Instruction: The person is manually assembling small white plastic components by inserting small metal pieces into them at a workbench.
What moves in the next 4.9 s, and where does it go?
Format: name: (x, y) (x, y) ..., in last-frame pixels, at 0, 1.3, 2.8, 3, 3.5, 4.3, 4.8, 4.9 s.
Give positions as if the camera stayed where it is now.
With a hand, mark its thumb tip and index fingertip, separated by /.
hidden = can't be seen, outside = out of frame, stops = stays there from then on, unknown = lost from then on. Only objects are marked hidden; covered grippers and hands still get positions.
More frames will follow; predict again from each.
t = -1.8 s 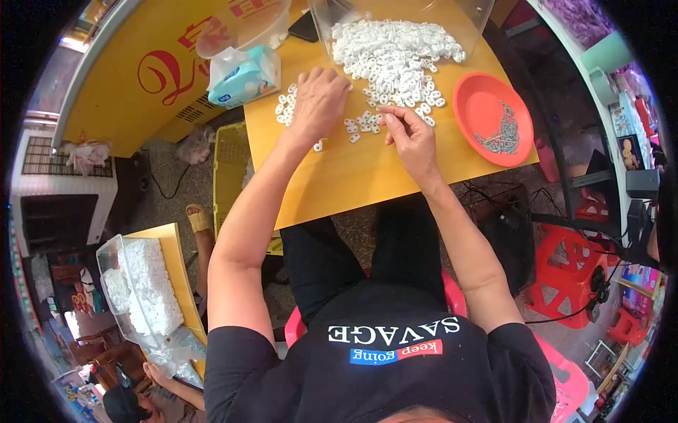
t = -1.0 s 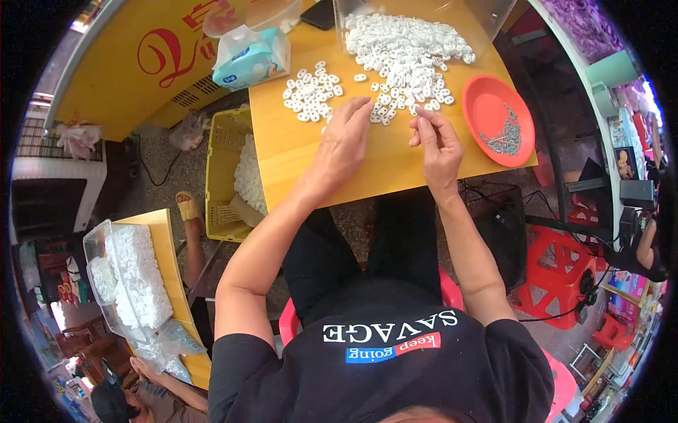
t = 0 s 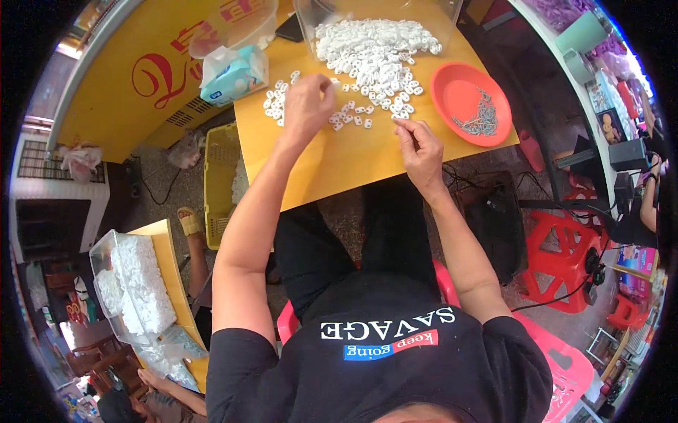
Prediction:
left hand: (332, 87)/(328, 88) (365, 112)/(357, 91) (321, 147)/(321, 134) (306, 145)/(310, 132) (292, 144)/(295, 130) (288, 146)/(288, 132) (298, 144)/(302, 133) (299, 145)/(304, 133)
right hand: (401, 129)/(399, 121) (402, 128)/(399, 120) (385, 127)/(382, 122) (370, 130)/(367, 124) (347, 128)/(345, 122) (320, 124)/(315, 116) (373, 108)/(377, 103) (375, 119)/(377, 115)

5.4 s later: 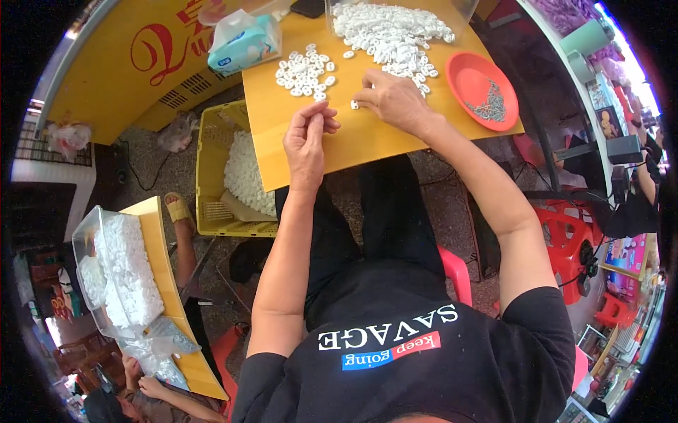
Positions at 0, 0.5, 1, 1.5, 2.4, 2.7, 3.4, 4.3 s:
small white plastic insert: (355, 105) (351, 103) (347, 101) (359, 124) (385, 149) (371, 134) (342, 121) (344, 122)
left hand: (319, 114)/(326, 103) (320, 114)/(327, 103) (330, 111)/(333, 103) (348, 121)/(353, 123) (377, 153)/(380, 142) (367, 138)/(367, 136) (340, 125)/(340, 121) (341, 127)/(341, 123)
right hand: (365, 102)/(360, 96) (357, 108)/(356, 103) (350, 96)/(350, 97) (368, 123)/(357, 117) (388, 138)/(386, 150) (410, 135)/(406, 140) (487, 99)/(489, 95) (481, 97)/(484, 94)

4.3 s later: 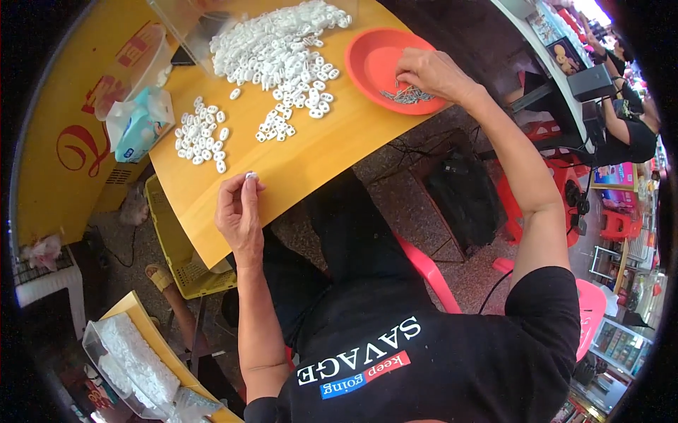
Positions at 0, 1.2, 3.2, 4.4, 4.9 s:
small white plastic insert: (251, 176) (255, 193) (285, 191) (236, 182) (231, 185)
small metal pin: (397, 82) (261, 187) (287, 193) hidden hidden
left hand: (250, 181)/(250, 175) (254, 199)/(258, 192) (284, 195)/(287, 194) (236, 186)/(240, 187) (231, 189)/(236, 187)
right hand: (403, 76)/(405, 71) (262, 181)/(260, 182) (287, 184)/(294, 181) (238, 135)/(239, 127) (228, 130)/(224, 121)

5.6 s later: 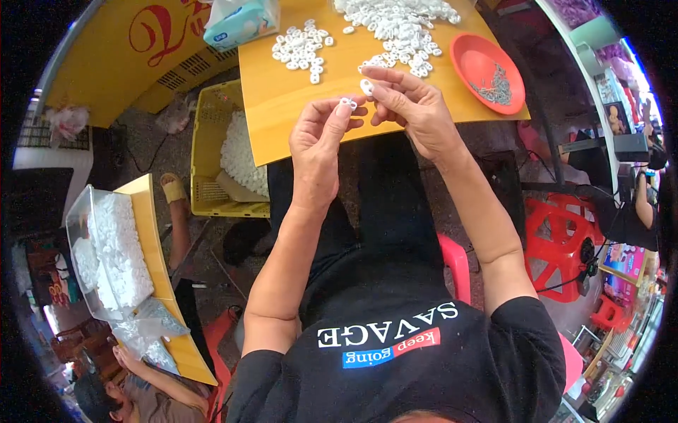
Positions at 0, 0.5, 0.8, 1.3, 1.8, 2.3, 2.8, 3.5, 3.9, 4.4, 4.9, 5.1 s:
small white plastic insert: (349, 104) (355, 108) (359, 108) (363, 109) (360, 108) (359, 106) (360, 106) (341, 126) (318, 126) hidden hidden hidden
white oval plastic shell: (367, 87) (375, 92) (375, 96) (374, 100) (372, 99) (365, 102) (365, 103) (341, 125) (318, 126) hidden hidden hidden
left hand: (344, 106)/(349, 101) (352, 109)/(358, 107) (353, 107)/(356, 111) (359, 107)/(362, 112) (359, 107)/(360, 113) (359, 107)/(358, 113) (359, 109)/(358, 114) (338, 127)/(348, 113) (317, 127)/(335, 120) (226, 133)/(215, 116) (360, 386)/outside (295, 374)/(317, 347)
right hand: (379, 91)/(365, 77) (381, 94)/(370, 84) (388, 93)/(374, 85) (386, 95)/(371, 88) (380, 94)/(369, 89) (375, 99)/(365, 91) (373, 101)/(363, 91) (354, 120)/(347, 95) (329, 124)/(329, 93) (397, 62)/(396, 58) (368, 66)/(364, 66) (364, 65)/(362, 64)

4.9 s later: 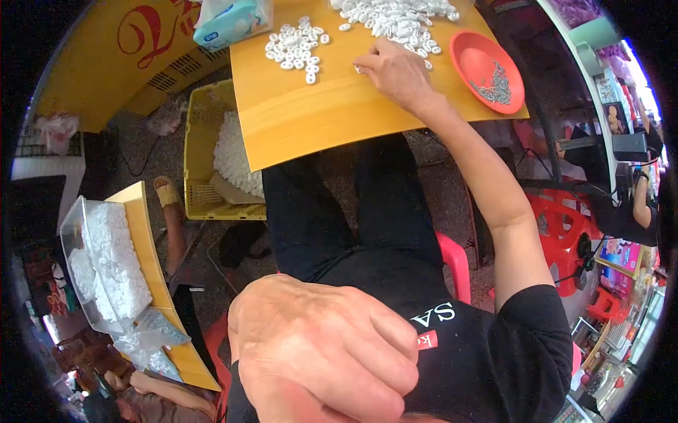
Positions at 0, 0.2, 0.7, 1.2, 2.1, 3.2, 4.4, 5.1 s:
small white plastic insert: (358, 69) (351, 68) (346, 86) (371, 96) (333, 90) (354, 90) (349, 106) (345, 112)
small metal pin: hidden hidden hidden hidden hidden (422, 60) (360, 101) (351, 111)
left hand: (384, 412)/outside (319, 405)/(335, 373) (334, 98)/(332, 90) (352, 104)/(354, 98) (323, 95)/(322, 93) (346, 97)/(347, 94) (354, 107)/(351, 106) (346, 115)/(346, 117)
right hand: (365, 65)/(361, 64) (360, 64)/(358, 63) (351, 86)/(342, 79) (369, 102)/(365, 97) (483, 80)/(482, 76) (434, 65)/(423, 57) (369, 89)/(362, 96) (358, 106)/(356, 112)

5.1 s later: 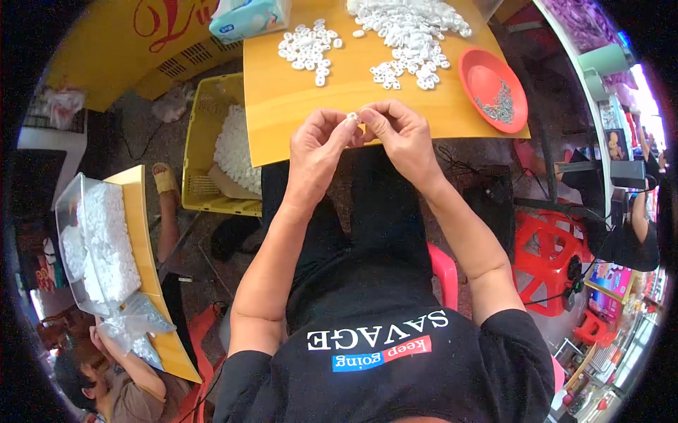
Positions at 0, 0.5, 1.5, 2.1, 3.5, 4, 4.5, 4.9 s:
small white plastic insert: (353, 116) (361, 113) (335, 93) (346, 102) (349, 109) (329, 125) (246, 119) hidden
white oval plastic shell: (359, 33) (359, 33) (350, 61) (354, 96) (351, 107) (329, 125) (246, 119) hidden
left hand: (352, 119)/(352, 121) (363, 114)/(362, 117) (334, 96)/(336, 96) (343, 107)/(345, 102) (350, 113)/(349, 115) (335, 129)/(348, 119) (255, 116)/(241, 99) (254, 119)/(232, 103)
right hand: (365, 111)/(362, 117) (370, 110)/(374, 114) (361, 58)/(349, 53) (368, 95)/(355, 85) (363, 111)/(355, 100) (344, 127)/(340, 90) (357, 99)/(355, 80) (404, 86)/(407, 82)

